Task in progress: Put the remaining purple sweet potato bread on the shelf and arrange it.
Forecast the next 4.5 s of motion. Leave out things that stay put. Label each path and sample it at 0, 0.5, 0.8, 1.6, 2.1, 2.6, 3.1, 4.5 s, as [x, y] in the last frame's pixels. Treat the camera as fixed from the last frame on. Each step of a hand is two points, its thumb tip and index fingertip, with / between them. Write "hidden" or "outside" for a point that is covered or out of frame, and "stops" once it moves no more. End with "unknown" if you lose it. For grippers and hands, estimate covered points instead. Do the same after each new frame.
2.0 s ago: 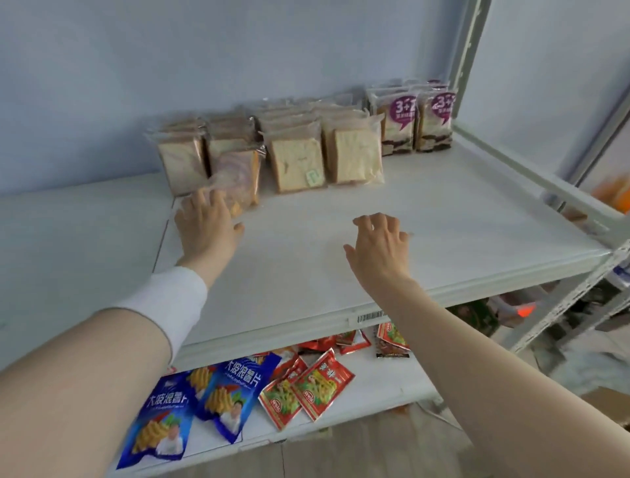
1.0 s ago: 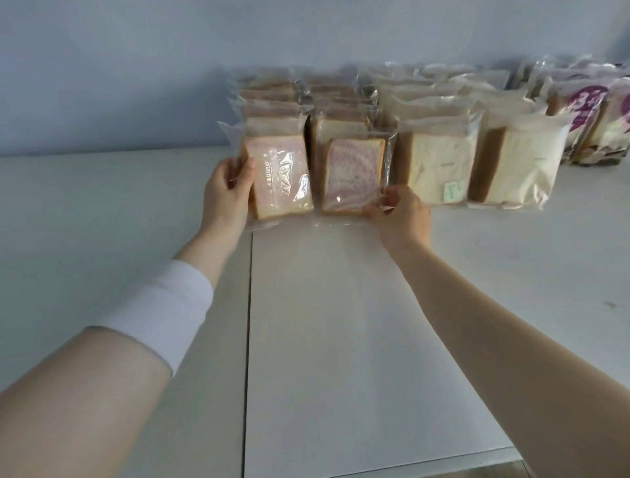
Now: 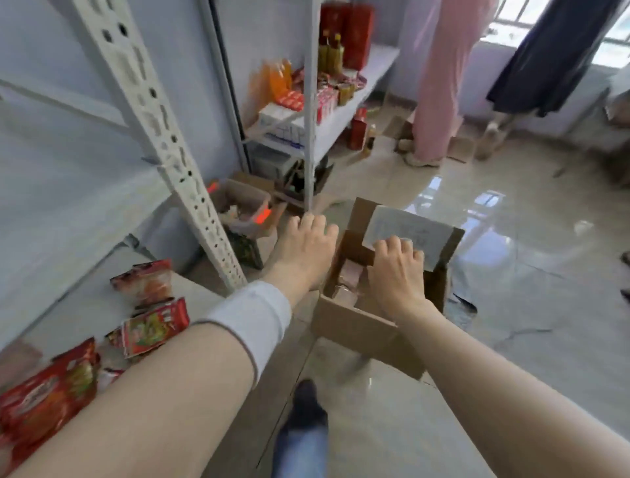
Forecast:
purple swirl bread packet: [351, 273] [351, 273] [354, 273] [366, 270] [321, 285] outside hidden outside
purple sweet potato bread packet: [345, 297] [345, 297] [351, 297] [387, 304] [407, 300] [266, 419] outside outside
left hand: [325, 239]/[327, 227] [368, 261]/[363, 251] [356, 268]/[344, 258] [368, 271]/[358, 259] [321, 282]/[297, 273] outside unknown
right hand: [376, 263]/[377, 247] [394, 286]/[402, 282] [351, 303]/[357, 311] [388, 311]/[394, 313] [407, 310]/[412, 307] [281, 431]/[284, 414] outside outside

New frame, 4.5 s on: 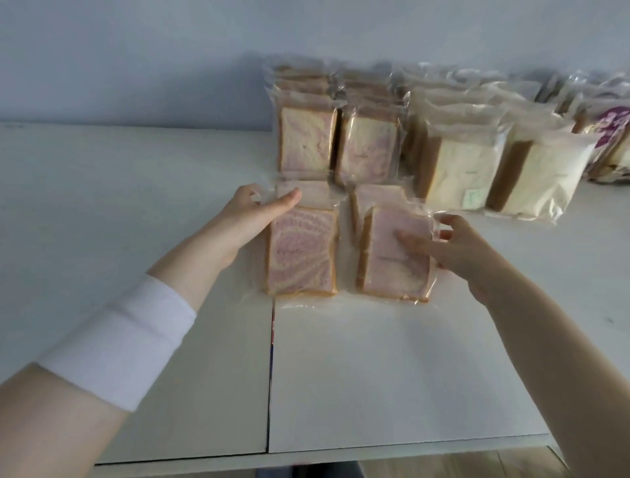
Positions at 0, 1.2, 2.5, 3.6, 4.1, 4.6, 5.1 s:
purple sweet potato bread packet: [303, 193] [325, 156] [312, 128] [311, 118] [310, 123] [310, 121] [306, 114]
purple swirl bread packet: [301, 249] [302, 226] [311, 176] [313, 168] [310, 169] [308, 167] [315, 190]
purple sweet potato bread packet: [397, 253] [391, 205] [401, 199] [401, 199] [401, 199] [401, 199] [380, 206]
left hand: [300, 192]/[270, 187] [307, 183]/[283, 131] [304, 132]/[292, 88] [307, 143]/[281, 101] [297, 144]/[296, 99] [297, 142]/[295, 99] [328, 127]/[324, 68]
right hand: [395, 233]/[423, 217] [395, 187]/[429, 161] [322, 192]/[351, 139] [306, 187]/[348, 137] [311, 193]/[338, 166] [307, 190]/[332, 168] [353, 192]/[374, 155]

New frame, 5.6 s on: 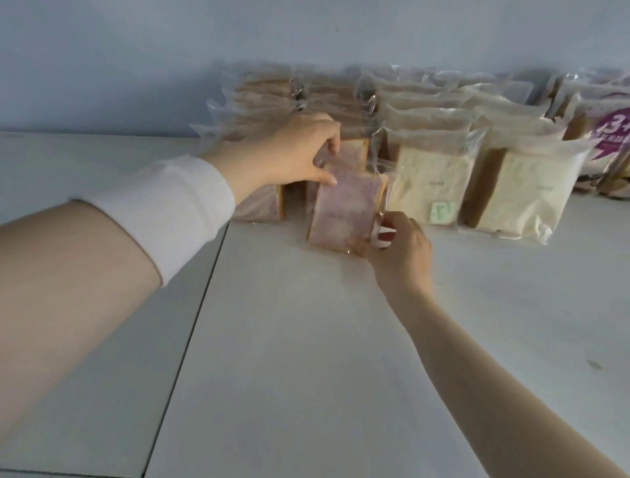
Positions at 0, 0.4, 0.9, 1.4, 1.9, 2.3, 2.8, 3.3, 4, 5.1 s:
purple sweet potato bread packet: [346, 156] [345, 140] [350, 128] [345, 126] [333, 127] [333, 127] [333, 127] [333, 127] [333, 127] hidden
purple swirl bread packet: [258, 202] [258, 202] [258, 202] [258, 202] [258, 202] [254, 187] [264, 175] [264, 179] [260, 182] [261, 155]
purple sweet potato bread packet: [345, 210] [342, 189] [336, 179] [336, 178] [332, 179] [332, 179] [332, 179] [332, 179] [341, 180] [339, 201]
left hand: [338, 182]/[335, 153] [333, 174]/[347, 129] [322, 171]/[341, 116] [311, 178]/[331, 110] [310, 169]/[322, 83] [231, 182]/[201, 134] [240, 168]/[228, 121] [245, 158]/[209, 119] [275, 166]/[216, 119] [420, 169]/[425, 118]
right hand: [350, 237]/[375, 215] [350, 217]/[371, 189] [344, 210]/[366, 187] [339, 205]/[366, 181] [348, 208]/[381, 170] [267, 215]/[293, 192] [270, 204]/[294, 190] [322, 208]/[365, 191] [330, 204]/[372, 167] [474, 212]/[495, 165]

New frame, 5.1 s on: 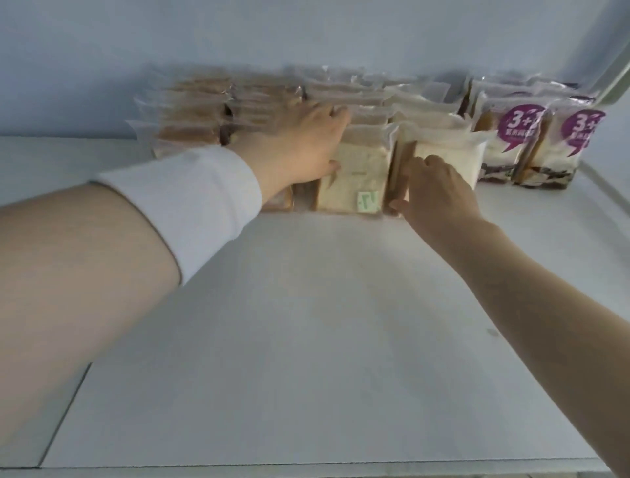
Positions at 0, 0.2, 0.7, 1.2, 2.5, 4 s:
white bread packet with green sticker: [353, 176] [354, 176] [348, 166] [347, 164] [373, 165] [373, 165]
plain white bread packet: [443, 163] [445, 175] [444, 185] [444, 185] [446, 167] [519, 137]
left hand: [341, 160]/[342, 112] [352, 185]/[345, 119] [329, 171]/[334, 116] [341, 166]/[347, 104] [429, 169]/[439, 108] [527, 181]/[515, 160]
right hand: [392, 199]/[409, 155] [376, 201]/[401, 166] [367, 191]/[385, 157] [356, 189]/[383, 163] [433, 198]/[451, 174] [581, 192]/[585, 167]

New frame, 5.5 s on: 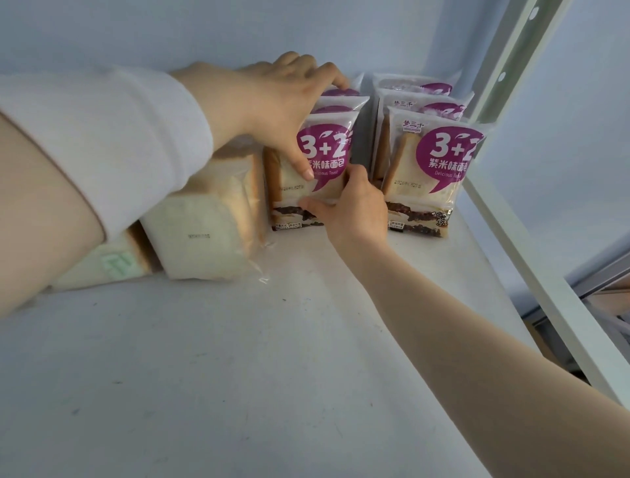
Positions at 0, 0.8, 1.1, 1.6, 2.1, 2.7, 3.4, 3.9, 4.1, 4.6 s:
purple-label 3+2 bread packets: [429, 173] [429, 173] [429, 173] [428, 175] [426, 175] [398, 167] stops
left hand: [311, 181]/[339, 83] [292, 163]/[307, 82] [287, 166]/[305, 84] [406, 155]/[420, 77] [432, 172]/[443, 101] [397, 168]/[404, 91] [392, 165]/[402, 83] [393, 167]/[405, 86] [386, 169]/[399, 94] [380, 169]/[394, 77]
right hand: [298, 197]/[341, 169] [304, 212]/[332, 178] [301, 209]/[329, 182] [455, 225]/[476, 192] [415, 218]/[434, 190] [393, 207]/[408, 161] [383, 204]/[398, 157] [381, 208]/[394, 161] [384, 206]/[394, 179] [387, 203]/[408, 167]

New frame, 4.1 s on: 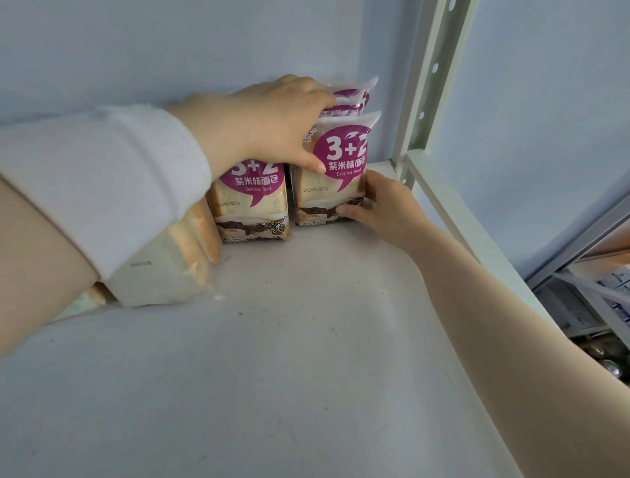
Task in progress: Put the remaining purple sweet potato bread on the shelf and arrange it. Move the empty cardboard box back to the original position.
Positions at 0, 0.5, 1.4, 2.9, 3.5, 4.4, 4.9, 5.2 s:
left hand: [328, 173]/[334, 97] [321, 174]/[323, 81] outside outside outside outside unknown
right hand: [336, 208]/[345, 180] [338, 205]/[356, 166] outside outside outside outside outside outside

